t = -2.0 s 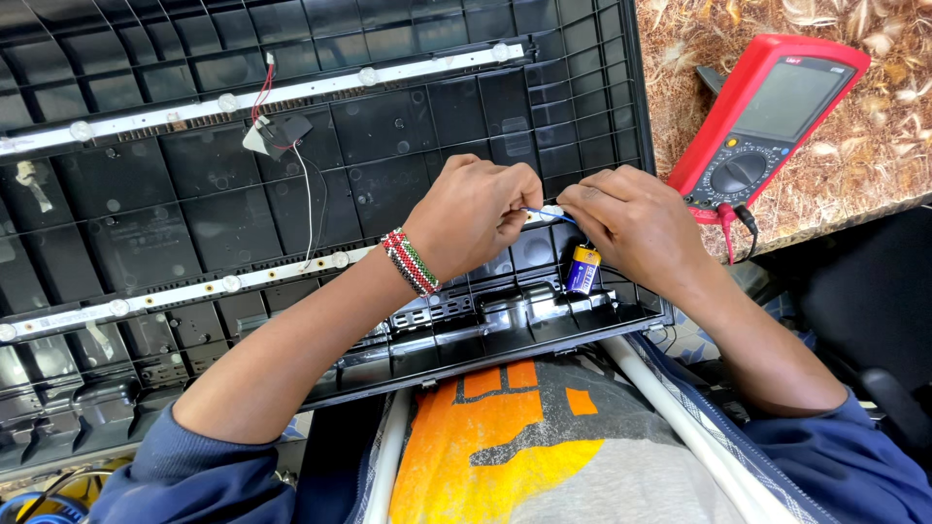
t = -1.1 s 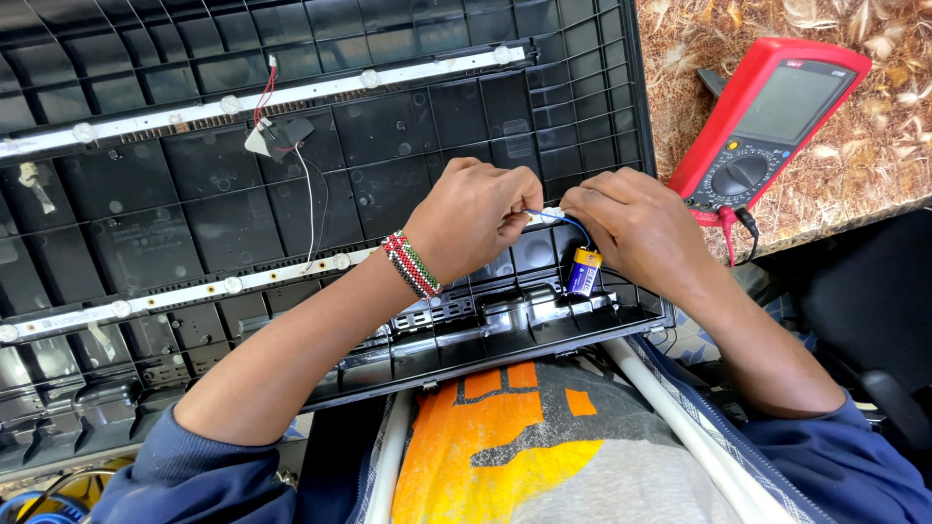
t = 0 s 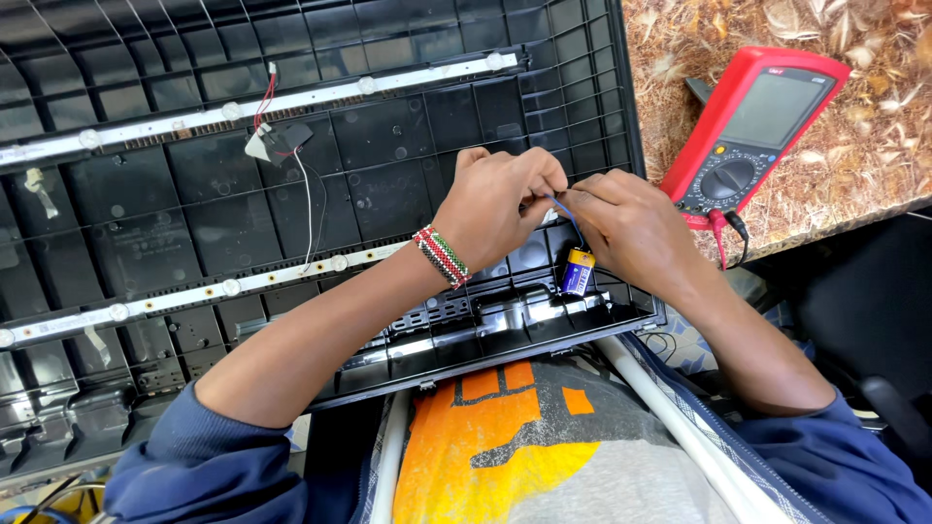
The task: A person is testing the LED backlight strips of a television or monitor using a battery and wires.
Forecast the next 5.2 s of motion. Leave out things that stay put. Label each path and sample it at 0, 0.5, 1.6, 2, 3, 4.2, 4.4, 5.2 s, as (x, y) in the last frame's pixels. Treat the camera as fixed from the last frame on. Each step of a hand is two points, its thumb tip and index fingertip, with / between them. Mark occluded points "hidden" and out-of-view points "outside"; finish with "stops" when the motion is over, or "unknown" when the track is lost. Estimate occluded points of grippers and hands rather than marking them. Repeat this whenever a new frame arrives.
left hand: (547, 204)/(554, 183) (546, 204)/(557, 184) (547, 202)/(557, 186) (551, 204)/(555, 187) (554, 206)/(555, 187) (529, 215)/(536, 201) stops

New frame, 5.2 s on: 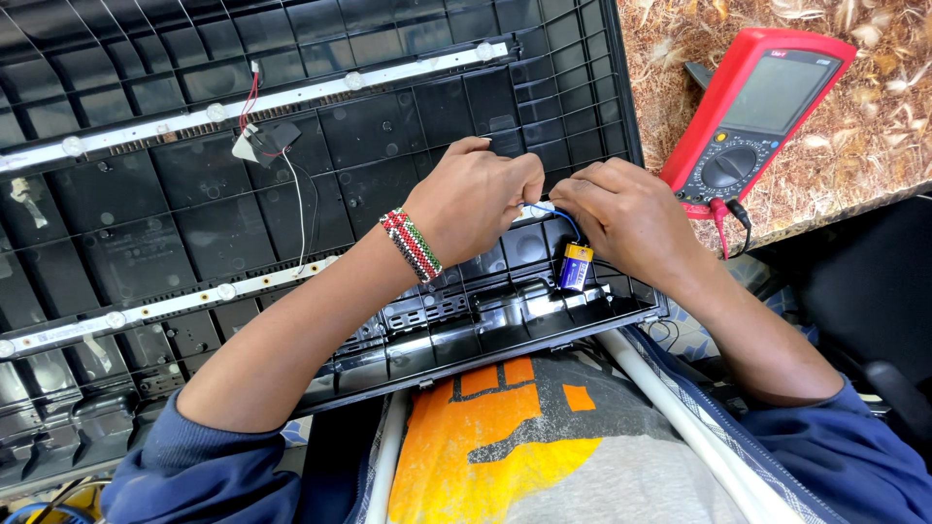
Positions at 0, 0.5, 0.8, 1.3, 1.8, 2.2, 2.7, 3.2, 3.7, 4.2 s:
left hand: (528, 213)/(528, 199) (526, 210)/(525, 198) (533, 211)/(526, 200) (529, 210)/(525, 200) (524, 212)/(525, 202) (522, 211)/(526, 201) (523, 207)/(527, 199) (546, 195)/(551, 180) stops

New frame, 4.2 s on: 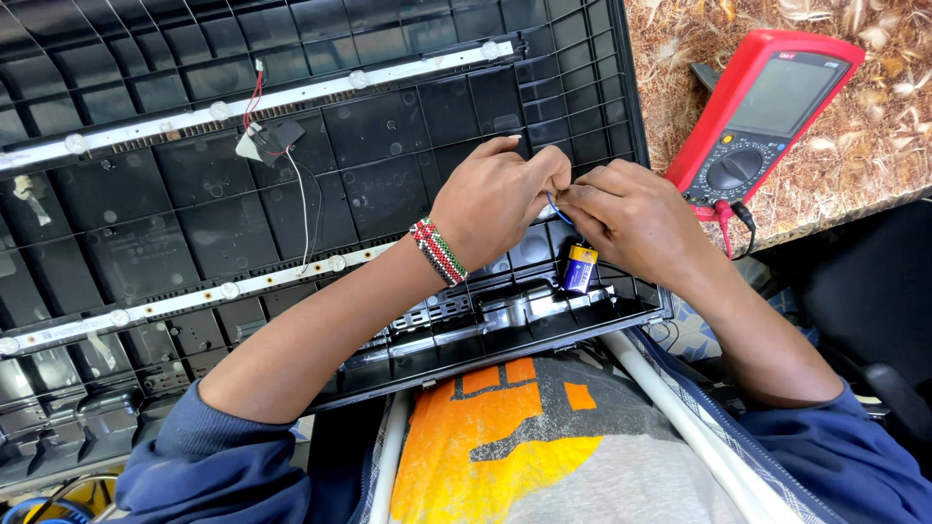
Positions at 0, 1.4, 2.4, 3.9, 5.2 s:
9V battery with red and blue wires: (580, 268) (669, 135) stops
left hand: (553, 195)/(553, 183) (447, 252)/(441, 237) (432, 235)/(434, 233) (428, 237)/(434, 235) (429, 251)/(432, 230)
right hand: (566, 207)/(562, 201) (831, 143)/(836, 120) (791, 105)/(809, 84) (537, 227)/(551, 204) (549, 229)/(548, 209)

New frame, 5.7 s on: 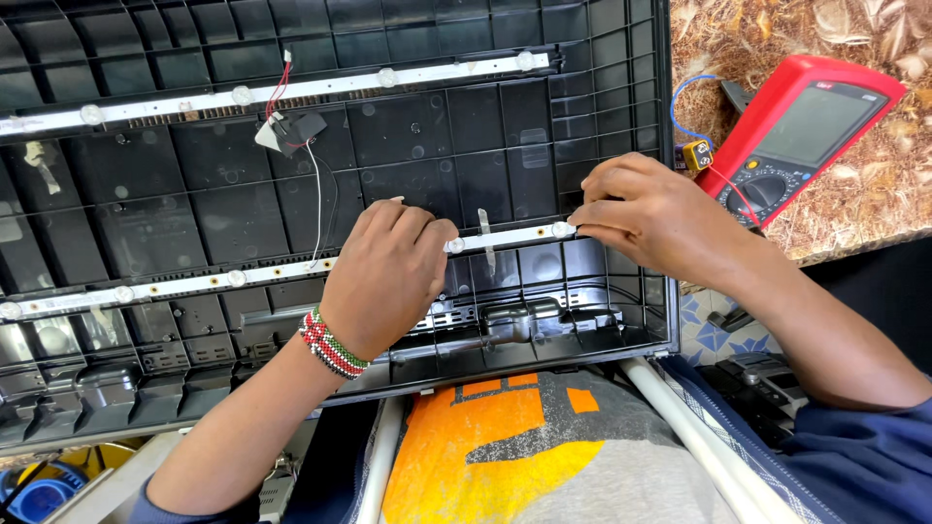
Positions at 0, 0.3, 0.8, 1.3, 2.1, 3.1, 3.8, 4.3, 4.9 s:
white LED backlight strip: (291, 271) (290, 271) (285, 272) (293, 268) (285, 272) (251, 268) (250, 272) (241, 272) (253, 267)
left hand: (441, 254)/(446, 233) (444, 254)/(454, 225) (528, 238)/(510, 220) (536, 235)/(516, 208) (444, 261)/(438, 233) (328, 280)/(327, 246) (282, 289)/(234, 234) (146, 298)/(122, 257) (112, 306)/(90, 273)
right hand: (577, 231)/(573, 224) (565, 237)/(567, 223) (570, 237)/(581, 220) (570, 231)/(584, 213) (549, 245)/(553, 220) (475, 251)/(457, 231) (468, 282)/(460, 247) (454, 273)/(443, 249) (459, 251)/(449, 232)

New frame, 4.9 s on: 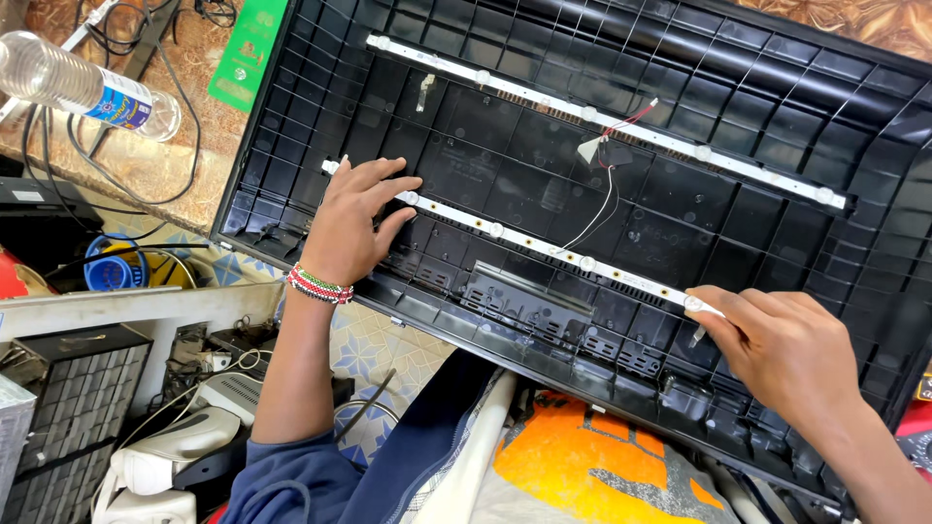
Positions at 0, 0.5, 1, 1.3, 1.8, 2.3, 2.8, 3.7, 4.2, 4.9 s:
white LED backlight strip: (517, 237) (535, 244) (524, 260) (527, 255) (515, 199) (545, 221) (566, 228) (579, 249) (597, 241) (593, 242)
left hand: (411, 210)/(418, 181) (392, 205)/(403, 178) (365, 212)/(356, 167) (328, 195)/(340, 156) (430, 263)/(405, 197) (589, 256)/(587, 222) (587, 251)/(586, 222) (543, 276)/(545, 218) (574, 268)/(572, 219) (566, 270)/(555, 215)
right hand: (699, 312)/(692, 293) (723, 322)/(721, 296) (729, 367)/(713, 319) (739, 360)/(742, 322) (763, 344)/(744, 325) (828, 422)/(801, 377) (867, 426)/(812, 383) (876, 513)/(886, 474) outside/(882, 501) outside/(885, 495)

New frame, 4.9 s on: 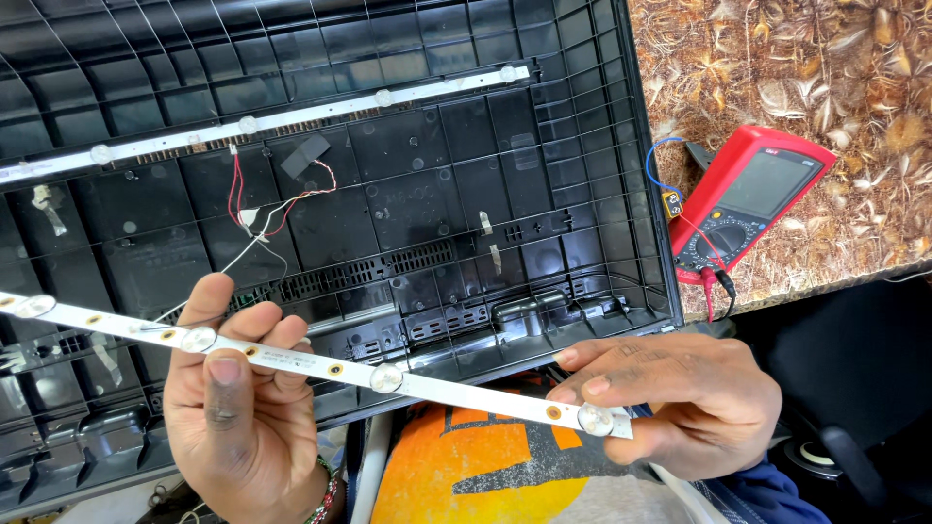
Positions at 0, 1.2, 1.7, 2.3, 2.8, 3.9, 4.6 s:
white LED backlight strip: (189, 339) (177, 355) (168, 360) (162, 366) (163, 365) (238, 327) (238, 319)
left hand: (230, 358)/(218, 287) (226, 368)/(192, 300) (218, 375)/(184, 308) (211, 383)/(176, 314) (220, 380)/(187, 316) (234, 359)/(250, 300) (219, 408)/(234, 340)
right hand: (616, 455)/(593, 388) (603, 429)/(597, 386) (602, 427)/(597, 387) (607, 422)/(596, 388) (595, 415)/(588, 379) (521, 302)/(513, 279) (715, 258)/(716, 257)

